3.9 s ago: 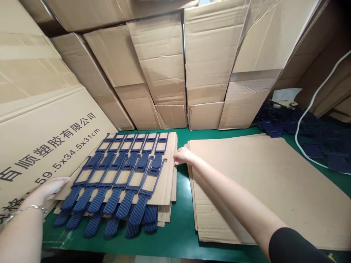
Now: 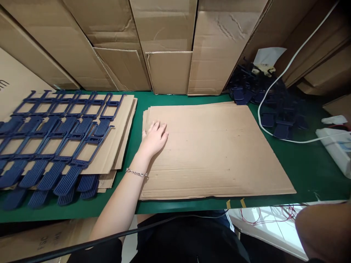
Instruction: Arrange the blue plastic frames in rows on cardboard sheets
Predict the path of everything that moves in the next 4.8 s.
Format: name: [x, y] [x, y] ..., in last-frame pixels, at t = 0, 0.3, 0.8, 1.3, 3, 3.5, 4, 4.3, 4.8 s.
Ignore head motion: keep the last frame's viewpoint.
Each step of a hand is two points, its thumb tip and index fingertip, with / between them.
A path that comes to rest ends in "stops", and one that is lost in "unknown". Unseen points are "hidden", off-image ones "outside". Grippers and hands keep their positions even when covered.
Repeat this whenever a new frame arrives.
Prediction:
bunch of blue plastic frames: hidden hidden hidden hidden [278, 117] [304, 108] [232, 104] [170, 100] [144, 122]

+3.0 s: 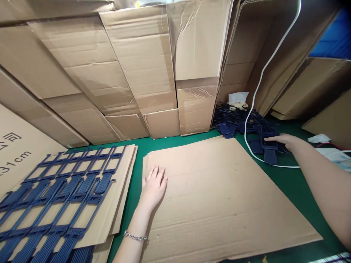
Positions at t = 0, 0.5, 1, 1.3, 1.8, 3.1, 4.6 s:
bunch of blue plastic frames: [271, 145] [289, 136] [221, 146] [167, 154] [146, 175] [152, 175] [136, 172]
blue plastic frame: hidden hidden hidden hidden hidden [172, 164] [171, 175]
blue plastic frame: hidden hidden hidden hidden hidden [139, 196] [121, 196]
right hand: [263, 137]/[270, 134] [284, 126]/[294, 127] unknown

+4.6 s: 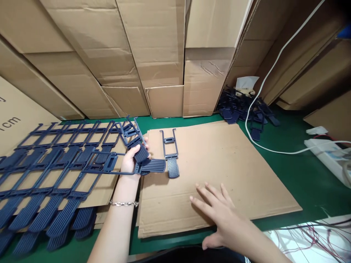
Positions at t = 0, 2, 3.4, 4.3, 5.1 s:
bunch of blue plastic frames: [135, 145] [145, 146] [125, 146] [130, 145] [145, 140]
blue plastic frame: [171, 153] [171, 153] [171, 153] [157, 145] [155, 140]
blue plastic frame: [121, 165] [135, 163] [113, 168] [117, 167] [132, 170]
left hand: [140, 146]/[141, 137] [148, 146]/[153, 140] [128, 148]/[131, 137] [134, 147]/[136, 137] [156, 151]/[151, 138]

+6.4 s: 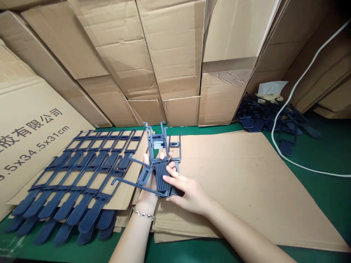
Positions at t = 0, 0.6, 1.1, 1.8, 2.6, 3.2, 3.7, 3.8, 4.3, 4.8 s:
bunch of blue plastic frames: [159, 157] [153, 157] [148, 160] [146, 159] [149, 158] [148, 160] [145, 160] stops
blue plastic frame: [151, 183] [147, 185] [208, 191] [180, 202] [177, 204] [169, 203] stops
left hand: [148, 154]/[161, 159] [152, 157]/[155, 159] [146, 154]/[150, 156] [140, 154]/[145, 153] [144, 154]/[148, 154] [143, 156]/[147, 154] [139, 155]/[143, 154] stops
right hand: [170, 198]/[163, 178] [172, 204]/[159, 178] [221, 218]/[211, 188] [190, 233]/[174, 200] [173, 211]/[170, 186] [159, 214]/[164, 183] outside/[153, 226] outside/[153, 227] [163, 176]/[167, 160] [163, 173]/[168, 159]

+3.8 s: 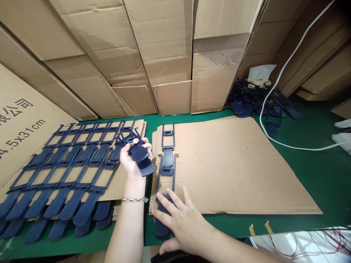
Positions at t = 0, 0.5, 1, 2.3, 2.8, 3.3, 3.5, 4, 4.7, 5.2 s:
bunch of blue plastic frames: [137, 150] [134, 151] [134, 150] [135, 150] [139, 150] [154, 153] [156, 151] hidden hidden hidden
blue plastic frame: hidden hidden hidden hidden hidden hidden [161, 148] [178, 133] [208, 133] [206, 154]
blue plastic frame: hidden hidden hidden hidden hidden hidden hidden [157, 160] [148, 159] [147, 153]
left hand: [130, 145]/[134, 144] [127, 146]/[131, 143] [127, 146]/[131, 144] [128, 146]/[133, 144] [133, 142]/[138, 142] [145, 151]/[161, 155] [151, 153]/[166, 145] [154, 161]/[171, 155] [140, 159]/[159, 155] [143, 148]/[156, 144]
right hand: [157, 256]/[151, 212] [157, 164]/[161, 149] [157, 162]/[161, 149] [152, 209]/[153, 186] [151, 208]/[151, 186] [153, 194]/[153, 166] [162, 178]/[157, 161] [197, 155]/[191, 138] [220, 161]/[213, 146] [213, 180]/[203, 166]

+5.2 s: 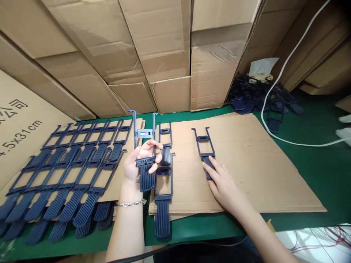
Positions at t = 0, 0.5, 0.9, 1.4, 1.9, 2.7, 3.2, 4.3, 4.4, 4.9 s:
blue plastic frame: [206, 152] [191, 149] [182, 142] stops
blue plastic frame: [145, 153] [143, 152] [138, 150] [141, 150] [147, 151] [176, 158] [204, 179] [193, 192] [192, 191] [189, 191]
left hand: [140, 148]/[154, 143] [139, 146]/[149, 139] [134, 145]/[140, 147] [137, 145]/[144, 147] [132, 138]/[147, 150] [142, 145]/[168, 153] [126, 140]/[135, 138] [111, 146]/[128, 140] [111, 146]/[127, 141] [130, 141]/[142, 140]
right hand: [213, 178]/[203, 164] [195, 176]/[187, 164] [190, 167]/[178, 154] [187, 166]/[177, 153] [174, 162]/[167, 149] [181, 179]/[182, 155] [211, 197]/[210, 175] [201, 212]/[195, 183] [199, 212]/[194, 185] [192, 212]/[187, 186]

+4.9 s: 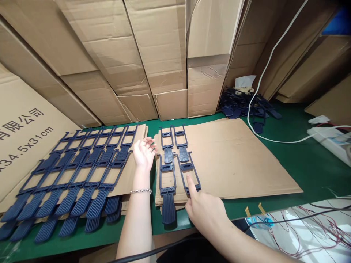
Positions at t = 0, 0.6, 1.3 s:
left hand: [139, 140]/[149, 139] [153, 142]/[155, 142] [172, 158]/[163, 144]
right hand: [194, 199]/[189, 178] [190, 181]/[192, 166] [183, 186]/[178, 170]

